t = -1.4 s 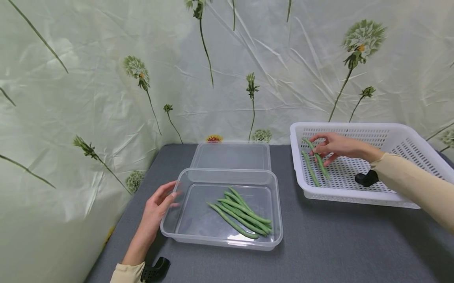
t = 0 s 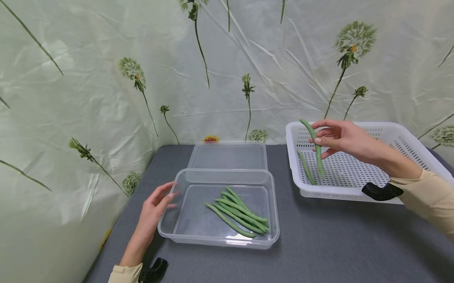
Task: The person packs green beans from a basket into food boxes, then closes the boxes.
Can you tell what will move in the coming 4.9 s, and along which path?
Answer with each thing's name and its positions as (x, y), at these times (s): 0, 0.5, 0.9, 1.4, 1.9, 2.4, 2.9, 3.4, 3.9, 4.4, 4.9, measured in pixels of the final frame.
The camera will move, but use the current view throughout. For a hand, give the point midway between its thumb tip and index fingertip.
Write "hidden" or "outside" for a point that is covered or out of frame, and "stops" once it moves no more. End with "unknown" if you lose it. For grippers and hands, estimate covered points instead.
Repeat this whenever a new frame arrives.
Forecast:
green bean: (317, 147) (299, 156) (280, 165) (254, 184) (243, 212) (244, 219) (241, 222) stops
right hand: (312, 136) (296, 143) (277, 154) (247, 176) (228, 205) (229, 210) (235, 201) (279, 167) (302, 152) (302, 149) (304, 158)

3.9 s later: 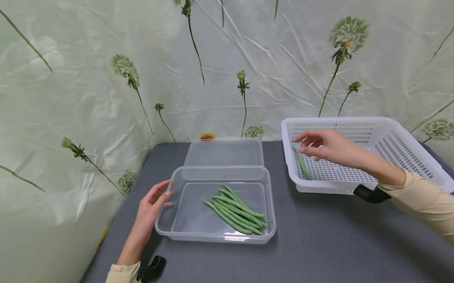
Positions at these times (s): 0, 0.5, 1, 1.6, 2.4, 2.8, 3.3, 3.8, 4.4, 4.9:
green bean: (302, 163) (302, 163) (302, 163) (306, 164) (315, 153) (316, 146) (313, 143) (290, 152) (246, 181) (240, 205)
right hand: (297, 148) (298, 145) (300, 154) (297, 157) (305, 143) (308, 137) (306, 132) (284, 142) (237, 174) (225, 199)

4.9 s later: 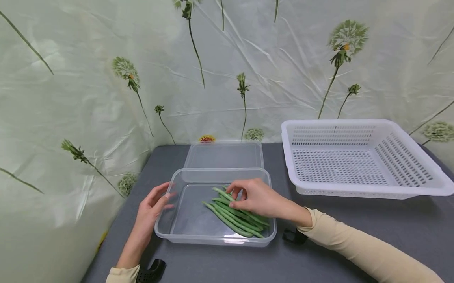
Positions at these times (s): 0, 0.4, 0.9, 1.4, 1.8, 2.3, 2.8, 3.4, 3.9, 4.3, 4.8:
translucent plastic box lid: (224, 159) (224, 159) (224, 159) (224, 159) (224, 159) (224, 158) (224, 148) (222, 139) (216, 133) (213, 134) (207, 147)
left hand: (167, 188) (167, 188) (166, 188) (163, 175) (173, 169) (182, 169) (180, 165) (178, 158) (169, 148) (163, 149) (155, 159)
right hand: (225, 201) (225, 199) (240, 178) (255, 159) (261, 159) (264, 164) (262, 159) (265, 154) (266, 149) (263, 146) (264, 154)

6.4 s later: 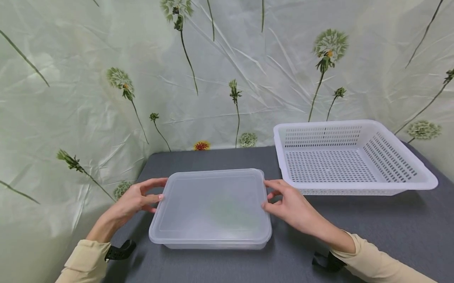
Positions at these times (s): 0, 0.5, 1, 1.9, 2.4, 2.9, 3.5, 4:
left hand: (163, 189) (174, 178) (191, 180) (191, 199) (199, 208) unknown
right hand: (261, 193) (252, 189) (230, 182) (232, 184) (229, 189) (217, 224) (225, 190) (226, 189)

